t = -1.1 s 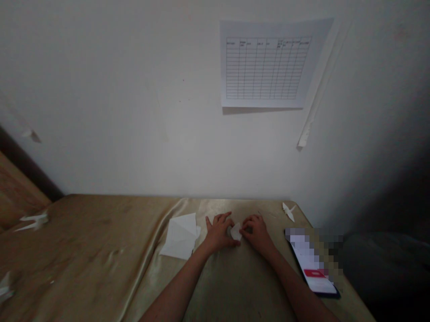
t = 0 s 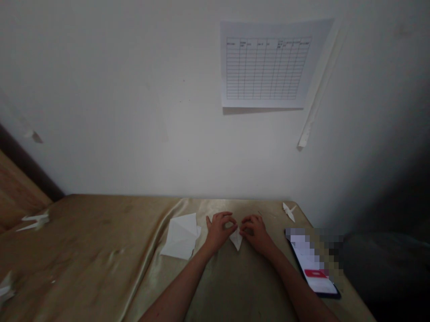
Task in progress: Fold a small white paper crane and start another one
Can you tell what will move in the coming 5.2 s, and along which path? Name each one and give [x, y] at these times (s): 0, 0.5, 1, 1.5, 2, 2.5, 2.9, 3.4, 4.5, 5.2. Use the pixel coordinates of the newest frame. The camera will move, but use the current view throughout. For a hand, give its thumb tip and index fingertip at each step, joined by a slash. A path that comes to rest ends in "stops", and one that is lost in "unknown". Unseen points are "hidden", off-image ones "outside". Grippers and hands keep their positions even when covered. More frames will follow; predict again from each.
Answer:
right hand: [241, 233]/[240, 232] [240, 231]/[239, 230] [239, 229]/[239, 229] [242, 232]/[240, 231] [241, 229]/[239, 230] [241, 231]/[240, 231] [242, 231]/[242, 231] [241, 230]/[240, 231] [248, 225]/[245, 225] [245, 230]/[243, 230]

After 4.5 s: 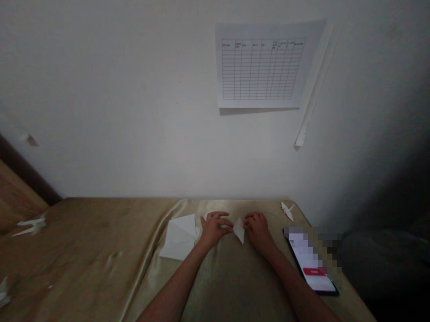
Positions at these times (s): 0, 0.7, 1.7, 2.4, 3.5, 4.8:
partly folded white origami paper: [239, 230] [237, 232] [237, 233] [237, 233] [241, 239] [241, 240]
left hand: [231, 229]/[233, 227] [233, 232]/[233, 232] [233, 231]/[231, 230] [232, 231]/[232, 230] [236, 236]/[235, 234] [237, 237]/[236, 235]
right hand: [246, 225]/[244, 225] [243, 230]/[241, 230] [235, 236]/[241, 229] [239, 247]/[241, 229] [241, 227]/[241, 227] [240, 227]/[240, 227]

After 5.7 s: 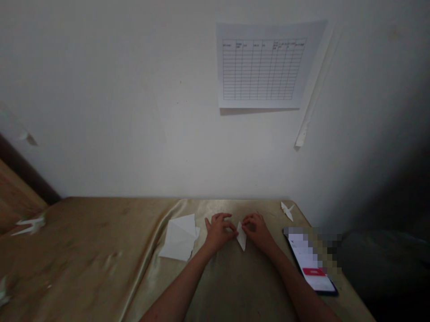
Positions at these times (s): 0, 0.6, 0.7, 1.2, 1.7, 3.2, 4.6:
right hand: [244, 227]/[242, 227] [241, 227]/[241, 227] [241, 227]/[240, 227] [241, 226]/[239, 226] [241, 232]/[241, 231] [240, 234]/[237, 230] [239, 236]/[238, 234]

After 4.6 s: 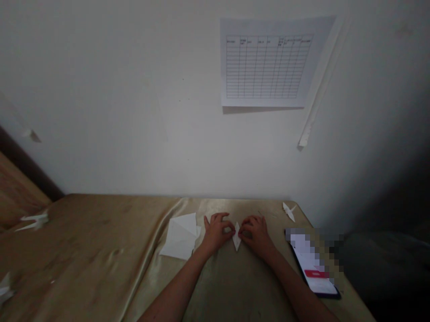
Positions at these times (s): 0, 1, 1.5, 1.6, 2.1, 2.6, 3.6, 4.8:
left hand: [233, 234]/[235, 231] [235, 246]/[235, 238] [235, 246]/[236, 237] [235, 246]/[236, 237] [235, 246]/[232, 237] [233, 240]/[234, 236] stops
right hand: [240, 235]/[239, 234] [239, 238]/[240, 236] [240, 238]/[239, 236] [240, 239]/[239, 236] [240, 239]/[244, 239] [240, 238]/[242, 237] [240, 237]/[240, 231] [240, 237]/[239, 223]

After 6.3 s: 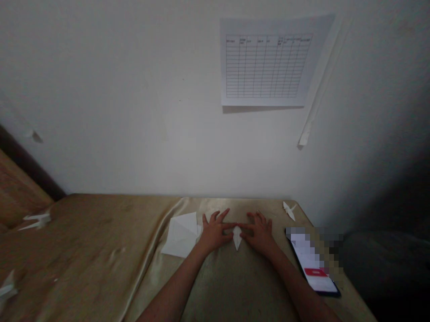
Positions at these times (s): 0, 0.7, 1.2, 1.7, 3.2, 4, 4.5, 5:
partly folded white origami paper: [237, 235] [237, 235] [237, 235] [238, 235] [239, 235] [239, 224] [239, 226] [239, 229]
left hand: [232, 236]/[238, 224] [233, 233]/[236, 228] [234, 240]/[235, 229] [235, 249]/[235, 229] [235, 238]/[237, 219] [232, 225]/[232, 222] [232, 227]/[232, 224] [234, 232]/[234, 220]
right hand: [242, 235]/[239, 225] [243, 233]/[240, 227] [242, 236]/[240, 229] [240, 244]/[239, 228] [242, 236]/[238, 227] [247, 224]/[246, 225] [243, 230]/[242, 230] [244, 229]/[238, 224]

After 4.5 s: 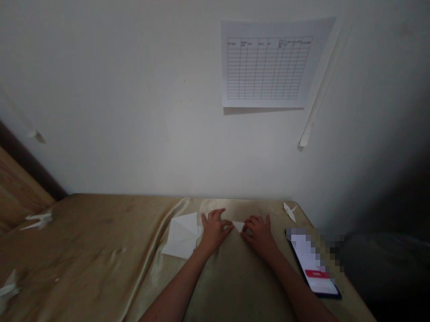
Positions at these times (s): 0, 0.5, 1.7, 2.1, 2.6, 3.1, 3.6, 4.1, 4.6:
left hand: [233, 228]/[233, 224] [235, 233]/[235, 221] [235, 235]/[236, 230] [234, 237]/[236, 230] [234, 240]/[237, 230] [236, 244]/[237, 231] [236, 239]/[237, 231] [236, 234]/[237, 231] [236, 231]/[236, 233]
right hand: [243, 231]/[243, 231] [245, 230]/[238, 225] [245, 234]/[239, 229] [245, 234]/[238, 231] [244, 231]/[243, 232] [247, 236]/[242, 237] [244, 242]/[243, 240] [243, 245]/[242, 240] [243, 239]/[241, 239]

